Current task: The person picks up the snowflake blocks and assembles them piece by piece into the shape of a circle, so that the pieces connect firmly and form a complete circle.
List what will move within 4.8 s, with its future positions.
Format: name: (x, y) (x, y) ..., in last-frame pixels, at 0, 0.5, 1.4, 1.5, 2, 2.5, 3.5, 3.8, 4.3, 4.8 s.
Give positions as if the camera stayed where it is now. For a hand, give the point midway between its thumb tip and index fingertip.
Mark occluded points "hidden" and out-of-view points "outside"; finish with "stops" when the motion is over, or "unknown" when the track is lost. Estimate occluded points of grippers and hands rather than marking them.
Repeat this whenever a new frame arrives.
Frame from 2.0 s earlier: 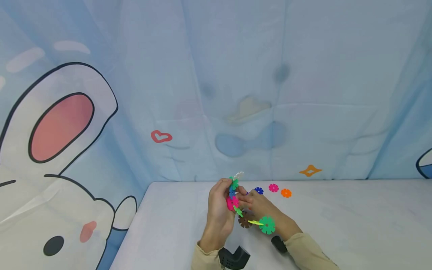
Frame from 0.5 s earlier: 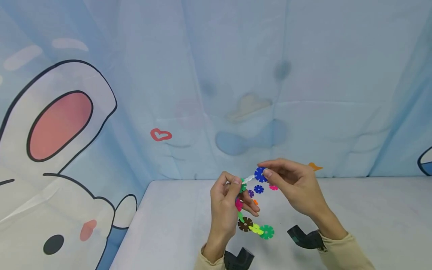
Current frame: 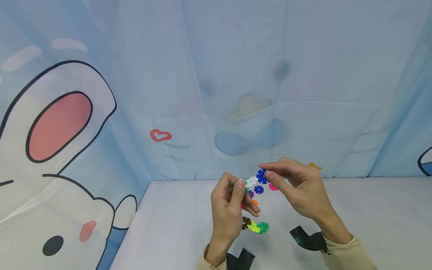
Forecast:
multicolored snowflake block chain: (243, 208) (244, 219) (247, 220) (247, 220) (245, 221) (229, 209) (236, 212) stops
dark blue snowflake block: (263, 176) (263, 177) (262, 178) (262, 179) (257, 181) (227, 172) (237, 175) stops
purple snowflake block: (250, 194) (250, 194) (250, 194) (250, 194) (250, 194) (250, 194) (253, 196) (252, 199) (251, 202) (259, 201)
left hand: (255, 184) (255, 183) (257, 184) (257, 184) (259, 179) (238, 176) (246, 177) stops
right hand: (276, 172) (276, 173) (275, 175) (274, 175) (269, 176) (266, 177) (262, 196) (263, 199) (257, 203) (265, 202)

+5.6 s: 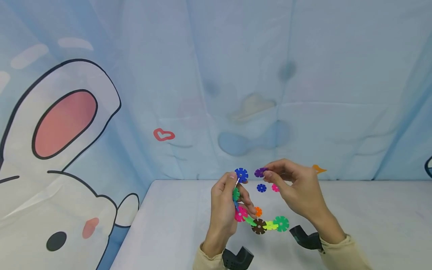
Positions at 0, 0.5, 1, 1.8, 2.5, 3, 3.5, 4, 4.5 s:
multicolored snowflake block chain: (241, 214) (245, 218) (250, 222) (247, 220) (238, 215) (239, 215) (238, 215) (240, 216) (243, 220)
dark blue snowflake block: (241, 175) (246, 177) (250, 181) (246, 181) (230, 177) (233, 178) (232, 178) (235, 179) (240, 181)
purple snowflake block: (261, 173) (257, 175) (261, 178) (255, 177) (238, 171) (241, 172) (240, 172) (244, 174) (250, 177)
orange snowflake block: (258, 211) (258, 211) (258, 211) (258, 211) (256, 211) (260, 209) (266, 190) (268, 171) (263, 176)
left hand: (253, 176) (255, 179) (259, 183) (256, 182) (241, 177) (244, 178) (244, 176) (248, 179) (253, 181)
right hand: (275, 172) (271, 175) (274, 176) (267, 175) (265, 211) (268, 209) (273, 193) (280, 169) (275, 171)

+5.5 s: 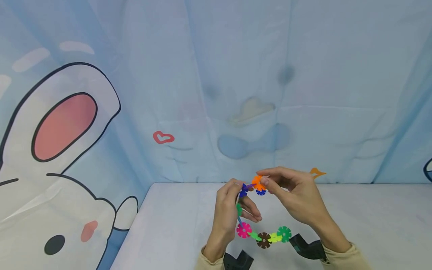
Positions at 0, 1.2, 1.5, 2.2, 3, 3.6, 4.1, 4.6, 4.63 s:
multicolored snowflake block chain: (244, 230) (245, 230) (245, 230) (246, 230) (249, 229) (252, 232) stops
dark blue snowflake block: (242, 191) (233, 194) (233, 193) (237, 196) (236, 195) (240, 197) stops
purple snowflake block: (250, 186) (238, 185) (237, 185) (241, 186) (239, 184) (244, 187) stops
orange snowflake block: (259, 183) (244, 179) (244, 178) (247, 178) (245, 177) (250, 180) stops
dark blue snowflake block: (261, 192) (257, 195) (259, 201) (261, 212) (265, 172) (263, 180) stops
left hand: (258, 183) (248, 180) (248, 178) (252, 181) (251, 180) (256, 181) stops
right hand: (271, 177) (270, 201) (268, 204) (270, 209) (277, 175) (274, 181) stops

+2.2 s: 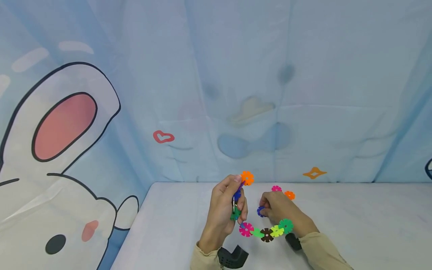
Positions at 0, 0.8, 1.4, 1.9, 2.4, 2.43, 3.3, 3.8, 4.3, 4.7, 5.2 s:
multicolored snowflake block chain: (246, 229) (249, 228) (253, 232) (254, 235) (252, 234) (253, 234) (247, 224) (249, 225) (254, 228) stops
orange snowflake block: (247, 178) (245, 176) (250, 179) (251, 181) (250, 182) (250, 182) (237, 177) (239, 177) (245, 180) (241, 178) (241, 178)
dark blue snowflake block: (261, 211) (266, 171) (263, 179) (263, 181) (261, 182) (261, 181) (247, 176) (249, 176) (256, 179) (251, 176) (252, 176)
pink snowflake block: (276, 189) (276, 189) (276, 189) (276, 189) (276, 189) (276, 189) (276, 189) (279, 195) (281, 196) (277, 174) (271, 172)
right hand: (271, 208) (278, 174) (275, 180) (273, 181) (273, 183) (273, 183) (284, 181) (285, 196) (286, 198) (286, 174) (283, 170)

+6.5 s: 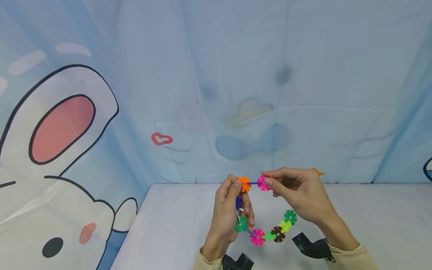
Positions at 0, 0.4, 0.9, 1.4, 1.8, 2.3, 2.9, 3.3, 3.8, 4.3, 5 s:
multicolored snowflake block chain: (258, 237) (259, 239) (254, 234) (254, 233) (254, 235) (254, 236) (255, 235) (256, 233) (257, 237) (255, 242) (257, 224)
dark blue snowflake block: (239, 202) (236, 204) (231, 205) (228, 205) (230, 206) (230, 207) (233, 207) (232, 207) (237, 212) (238, 215) (226, 207)
purple snowflake block: (236, 194) (233, 195) (230, 196) (228, 197) (231, 197) (229, 198) (232, 198) (232, 198) hidden hidden (223, 197)
orange snowflake block: (244, 184) (244, 187) (235, 189) (233, 188) (235, 188) (232, 189) (235, 189) (234, 190) (240, 193) (241, 198) (223, 188)
dark blue snowflake block: (254, 183) (253, 185) (242, 182) (240, 183) (242, 183) (240, 183) (241, 183) (241, 183) (246, 185) (249, 189) (225, 178)
pink snowflake block: (264, 183) (262, 184) (251, 180) (249, 181) (250, 181) (248, 180) (249, 180) (249, 180) (253, 182) (255, 185) (232, 172)
orange snowflake block: (290, 198) (290, 198) (290, 198) (292, 199) (284, 183) (263, 179) (261, 184) (260, 184) (263, 186) (264, 187) (243, 172)
left hand: (254, 184) (252, 188) (247, 185) (247, 177) (250, 177) (248, 178) (250, 178) (251, 178) (256, 181) (259, 186) (237, 175)
right hand: (275, 178) (273, 179) (285, 177) (300, 197) (292, 186) (273, 183) (272, 188) (273, 189) (273, 190) (274, 191) (284, 170)

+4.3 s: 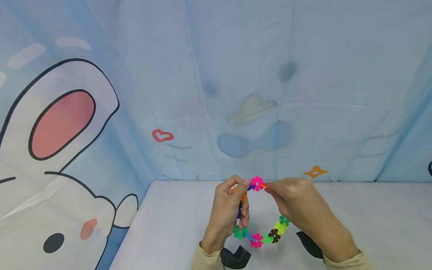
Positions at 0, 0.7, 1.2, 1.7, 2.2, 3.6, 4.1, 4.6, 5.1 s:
multicolored snowflake block chain: (257, 241) (258, 222) (258, 213) (264, 215) (267, 219) (268, 223) (270, 225) (268, 216) (280, 199)
dark blue snowflake block: (240, 213) (227, 205) (221, 204) (225, 208) (223, 213) (225, 216) (228, 218) (227, 205) (246, 177)
purple snowflake block: hidden (224, 195) (215, 195) (222, 199) (221, 204) (222, 208) (225, 209) (227, 194) (250, 166)
orange snowflake block: (242, 197) (224, 186) (214, 186) (223, 189) (223, 195) (222, 199) (224, 199) (226, 184) (252, 156)
dark blue snowflake block: (250, 187) (226, 176) (215, 174) (226, 178) (227, 184) (228, 189) (230, 190) (234, 177) (263, 152)
pink snowflake block: (257, 184) (233, 170) (220, 166) (233, 170) (235, 176) (233, 182) (236, 183) (244, 170) (273, 149)
orange snowflake block: (266, 186) (245, 170) (230, 163) (246, 169) (249, 177) (247, 184) (249, 184) (257, 173) (286, 156)
left hand: (260, 184) (239, 173) (226, 173) (236, 173) (237, 179) (240, 183) (244, 183) (228, 175) (259, 184)
right hand: (275, 189) (286, 169) (276, 169) (279, 173) (279, 182) (274, 185) (275, 184) (281, 176) (304, 162)

